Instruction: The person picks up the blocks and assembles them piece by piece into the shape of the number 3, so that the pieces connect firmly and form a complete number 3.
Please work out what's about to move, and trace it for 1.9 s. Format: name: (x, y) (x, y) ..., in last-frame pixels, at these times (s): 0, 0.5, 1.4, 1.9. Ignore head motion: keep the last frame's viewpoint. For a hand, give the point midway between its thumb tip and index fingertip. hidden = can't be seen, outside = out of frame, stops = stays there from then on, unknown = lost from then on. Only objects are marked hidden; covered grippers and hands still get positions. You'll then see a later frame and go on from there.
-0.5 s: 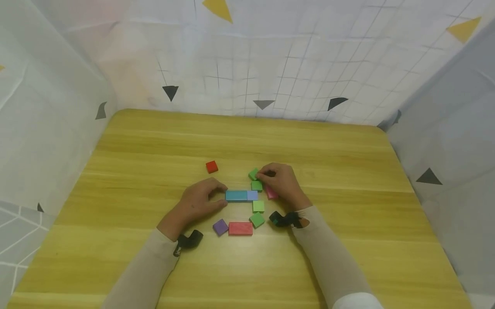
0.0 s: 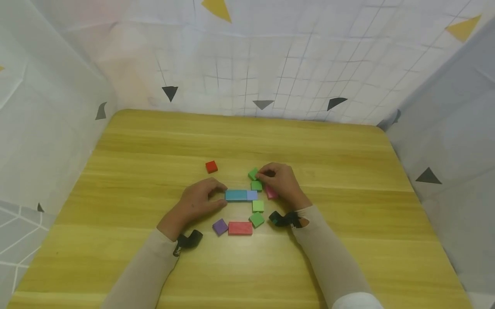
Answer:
pink rectangular block: (271, 193) (271, 193) (276, 177) (271, 165)
right hand: (262, 175) (272, 178) (282, 175) (275, 165)

